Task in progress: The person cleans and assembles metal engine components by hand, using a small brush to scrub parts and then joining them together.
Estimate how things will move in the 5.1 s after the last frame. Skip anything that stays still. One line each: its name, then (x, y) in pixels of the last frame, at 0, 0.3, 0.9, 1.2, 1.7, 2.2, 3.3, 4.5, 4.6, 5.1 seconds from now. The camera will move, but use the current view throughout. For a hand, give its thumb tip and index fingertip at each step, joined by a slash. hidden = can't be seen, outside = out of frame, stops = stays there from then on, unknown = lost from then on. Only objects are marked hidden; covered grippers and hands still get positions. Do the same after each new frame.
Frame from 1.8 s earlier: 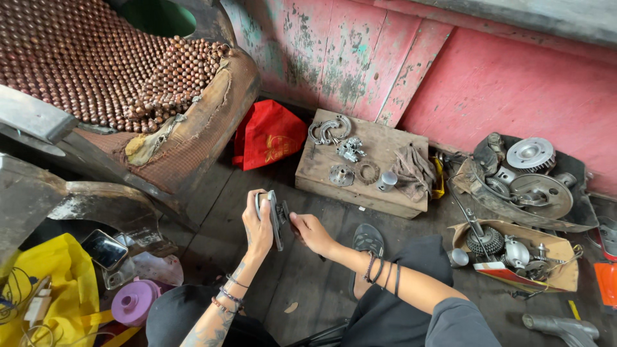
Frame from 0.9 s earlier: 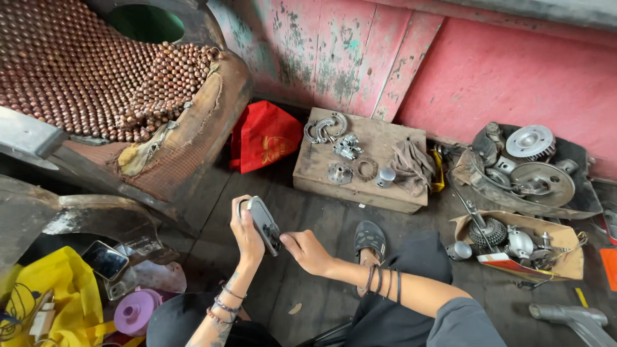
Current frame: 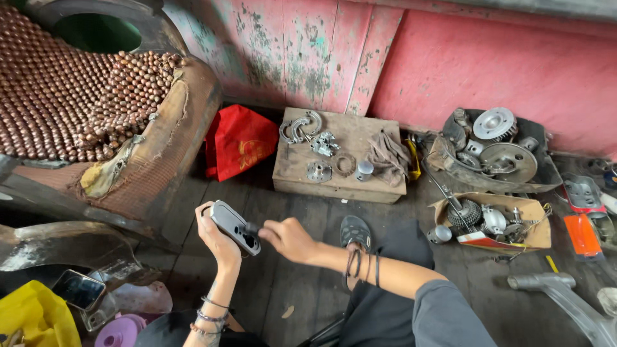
oval grey metal part with brown band: (234, 227) (232, 227) (234, 227) (232, 226) (231, 224) (250, 240) (254, 245) (253, 206) (261, 192) (271, 206)
small dark wire brush: (252, 229) (251, 241) (254, 232) (249, 234) (250, 235) (275, 201) (281, 203) (271, 199) (294, 178) (299, 176)
left hand: (198, 219)/(220, 211) (192, 218)/(216, 209) (200, 215)/(222, 208) (198, 214)/(220, 207) (199, 202)/(222, 200) (257, 192)/(259, 207) (258, 205)/(261, 208) (223, 198)/(236, 191) (234, 195)/(242, 193) (261, 188)/(283, 196)
right hand: (259, 231)/(269, 239) (257, 239)/(267, 248) (261, 232)/(272, 248) (256, 233)/(268, 247) (256, 233)/(273, 244) (269, 203)/(285, 206) (272, 222)/(285, 199) (257, 230)/(266, 199) (269, 201)/(288, 169) (282, 167)/(291, 185)

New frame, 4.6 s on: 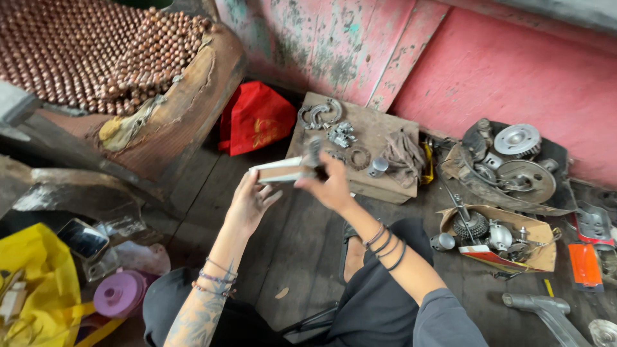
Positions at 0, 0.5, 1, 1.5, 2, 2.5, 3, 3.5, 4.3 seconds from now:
oval grey metal part with brown band: (281, 171) (293, 186) (271, 173) (267, 184) (273, 187) (261, 179) (211, 173) (202, 200) (226, 191)
small dark wire brush: (317, 162) (323, 160) (295, 168) (284, 188) (285, 186) (281, 195) (227, 198) (231, 230) (264, 220)
left hand: (255, 170)/(262, 169) (291, 165)/(306, 178) (249, 155)/(279, 153) (253, 172)/(265, 161) (257, 175)/(275, 173) (240, 169)/(264, 165) (221, 174)/(232, 162) (198, 189)/(210, 179) (230, 175)/(237, 168)
right hand: (289, 181)/(312, 152) (308, 148)/(314, 168) (298, 168)/(296, 167) (287, 190)/(286, 189) (288, 190)/(287, 190) (286, 199)/(286, 196) (234, 212)/(235, 192) (410, 219)/(399, 207) (415, 150)/(392, 140)

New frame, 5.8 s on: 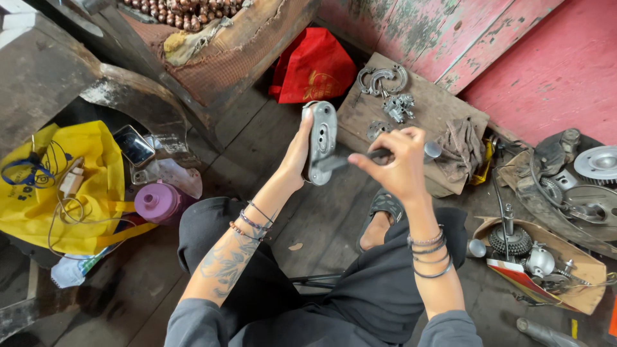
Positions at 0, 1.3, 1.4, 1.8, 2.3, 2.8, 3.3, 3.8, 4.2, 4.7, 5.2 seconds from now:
oval grey metal part with brown band: (321, 142) (315, 170) (310, 182) (307, 240) (328, 265) (324, 270) (330, 288) (297, 268) (302, 281) (301, 270) (309, 279)
small dark wire brush: (351, 160) (364, 161) (351, 183) (323, 266) (346, 284) (346, 308) (353, 308) (326, 330) (327, 327) (318, 328) (325, 331)
left hand: (313, 109)/(323, 119) (303, 138)/(323, 137) (292, 157)/(319, 153) (283, 220)/(318, 211) (313, 244)/(330, 254) (305, 257)/(326, 255) (313, 265)/(327, 277) (274, 247)/(306, 237) (284, 260)/(308, 240) (287, 250)/(307, 246) (298, 256)/(321, 242)
right hand: (348, 161)/(373, 156) (380, 170)/(375, 168) (368, 204)/(359, 194) (328, 285)/(323, 265) (350, 294)/(348, 275) (347, 316)/(347, 303) (350, 314)/(348, 295) (325, 334)/(322, 317) (328, 334)/(325, 318) (324, 329)/(323, 337) (330, 330)/(321, 331)

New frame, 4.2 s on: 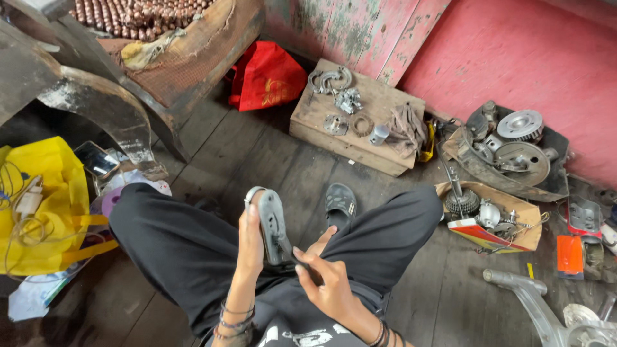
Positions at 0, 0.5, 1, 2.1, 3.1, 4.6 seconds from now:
small dark wire brush: (298, 261) (289, 259) (296, 260) (300, 252) (337, 209) (307, 233)
left hand: (251, 205)/(272, 193) (255, 206)/(273, 203) (264, 206)/(285, 197) (249, 200)/(282, 207) (255, 199)/(286, 196) (256, 204)/(284, 195)
right hand: (300, 267)/(295, 253) (295, 259)/(294, 266) (300, 258)/(292, 260) (306, 252)/(296, 253) (341, 210)/(338, 201) (314, 241)/(309, 244)

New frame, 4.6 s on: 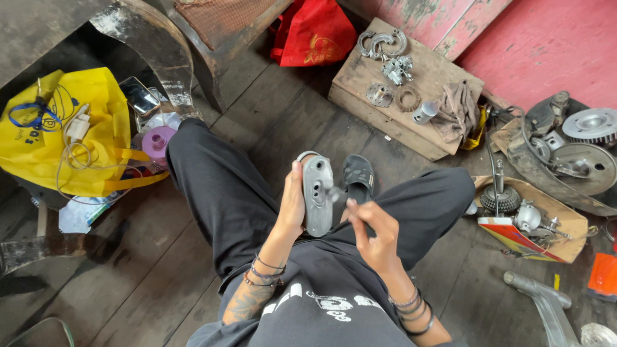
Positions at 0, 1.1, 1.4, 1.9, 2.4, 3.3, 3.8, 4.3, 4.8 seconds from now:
oval grey metal part with brown band: (317, 194) (327, 207) (334, 213) (339, 211) (335, 213) (307, 194) (315, 188) (338, 201) (326, 192)
small dark wire brush: (344, 200) (344, 216) (372, 200) (369, 202) (370, 206) (334, 229) (347, 220) (369, 240) (366, 204)
left hand: (296, 162)/(325, 158) (325, 176)/(339, 184) (333, 186)/(344, 194) (334, 182)/(350, 177) (326, 179)/(356, 177) (289, 162)/(309, 166) (298, 163)/(312, 165) (319, 176)/(326, 181) (327, 198)/(322, 162)
right hand: (350, 210)/(344, 212) (348, 218)/(343, 222) (374, 203)/(368, 196) (372, 212)/(371, 200) (376, 210)/(365, 207) (336, 231)/(332, 223) (350, 222)/(345, 212) (338, 233)/(374, 209) (366, 222)/(369, 190)

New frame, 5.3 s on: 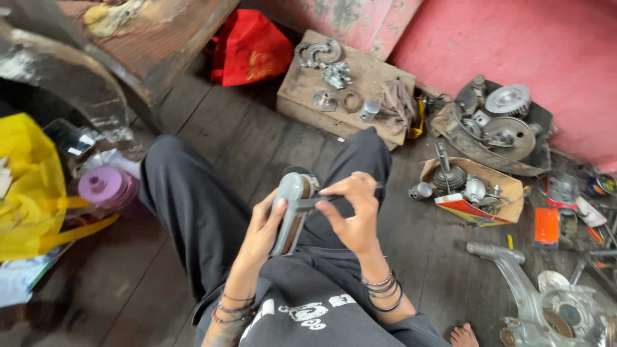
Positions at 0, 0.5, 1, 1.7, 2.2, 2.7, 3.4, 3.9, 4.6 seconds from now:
oval grey metal part with brown band: (292, 210) (294, 216) (281, 211) (287, 217) (284, 219) (274, 208) (277, 206) (271, 204) (276, 216)
small dark wire brush: (318, 201) (324, 198) (298, 246) (325, 191) (318, 209) (301, 235) (296, 222) (292, 213) (296, 208)
left hand: (293, 194)/(292, 180) (301, 200)/(299, 184) (284, 189)/(282, 185) (281, 182)/(283, 175) (286, 187)/(283, 177) (282, 185)/(270, 175) (263, 192)/(268, 172) (256, 199)/(278, 172) (250, 210)/(283, 200)
right hand: (315, 204)/(322, 197) (319, 203)/(333, 197) (286, 254)/(301, 238) (316, 199)/(329, 187) (309, 216)/(321, 204) (293, 240)/(302, 229) (294, 213)/(304, 216) (300, 213)/(298, 216) (303, 210)/(303, 212)

